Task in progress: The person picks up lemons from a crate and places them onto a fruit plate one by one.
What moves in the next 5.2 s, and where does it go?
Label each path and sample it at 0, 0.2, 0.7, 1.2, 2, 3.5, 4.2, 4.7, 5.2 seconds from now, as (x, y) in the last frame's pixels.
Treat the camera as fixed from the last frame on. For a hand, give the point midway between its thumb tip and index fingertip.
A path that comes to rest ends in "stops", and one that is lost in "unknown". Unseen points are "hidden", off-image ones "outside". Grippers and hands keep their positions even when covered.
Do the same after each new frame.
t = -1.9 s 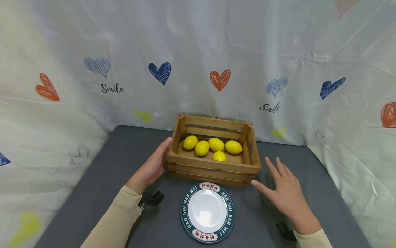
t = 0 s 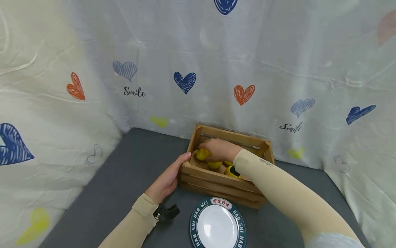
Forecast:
yellow lemon: (203, 154) (202, 154) (201, 155) (201, 158) (221, 151) (219, 207) (214, 207) stops
right hand: (200, 155) (199, 155) (197, 156) (196, 159) (213, 155) (214, 211) (210, 210) (211, 207) (214, 182)

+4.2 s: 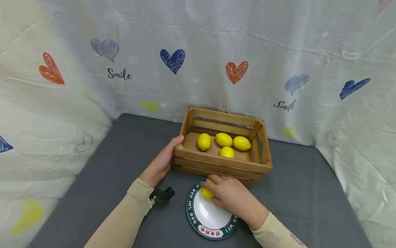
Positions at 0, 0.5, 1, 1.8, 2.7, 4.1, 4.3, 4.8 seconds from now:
yellow lemon: (204, 142) (204, 142) (204, 142) (204, 142) (197, 142) (223, 138) (230, 140) (239, 168)
right hand: (204, 193) (206, 190) (207, 166) (201, 140) (197, 146) (218, 142) (225, 144) (234, 173)

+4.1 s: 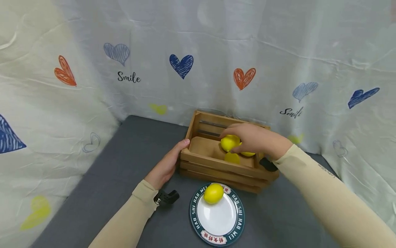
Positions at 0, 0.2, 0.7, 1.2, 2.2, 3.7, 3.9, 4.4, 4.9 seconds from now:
yellow lemon: (230, 143) (237, 145) (245, 173) (239, 196) (232, 204) stops
right hand: (224, 146) (231, 149) (239, 178) (233, 201) (227, 209) (232, 193) (232, 181) (227, 148) (223, 141)

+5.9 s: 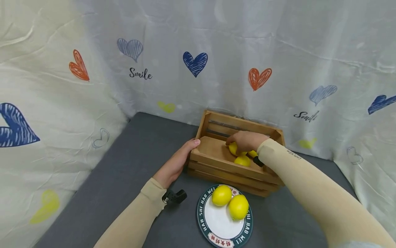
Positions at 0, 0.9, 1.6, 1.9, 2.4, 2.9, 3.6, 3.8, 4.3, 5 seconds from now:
yellow lemon: (235, 148) (234, 145) (240, 147) (243, 151) (239, 170) (224, 205) (213, 222) (213, 222) (215, 217) (215, 217)
right hand: (231, 150) (227, 148) (232, 151) (233, 155) (229, 173) (215, 208) (204, 229) (204, 228) (215, 214) (236, 148)

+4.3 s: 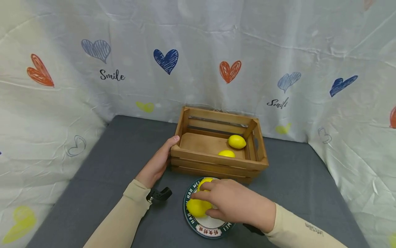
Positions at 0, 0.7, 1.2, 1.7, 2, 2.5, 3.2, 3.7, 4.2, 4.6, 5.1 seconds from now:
yellow lemon: (226, 154) (226, 154) (226, 154) (224, 155) (224, 155) (220, 153) (234, 142) (242, 154) (237, 186) (227, 214) (221, 224)
right hand: (198, 207) (215, 141) (215, 150) (219, 157) (219, 157) (216, 157) (228, 146) (235, 158) (231, 191) (221, 218) (216, 230)

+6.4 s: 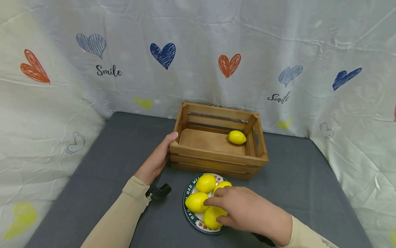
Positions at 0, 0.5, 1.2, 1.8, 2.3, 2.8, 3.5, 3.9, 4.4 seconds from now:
yellow lemon: (236, 137) (236, 137) (236, 139) (235, 142) (234, 146) (232, 144) (244, 142) (245, 161) (239, 196)
right hand: (210, 215) (221, 141) (230, 138) (227, 140) (226, 147) (225, 145) (237, 147) (239, 166) (233, 199)

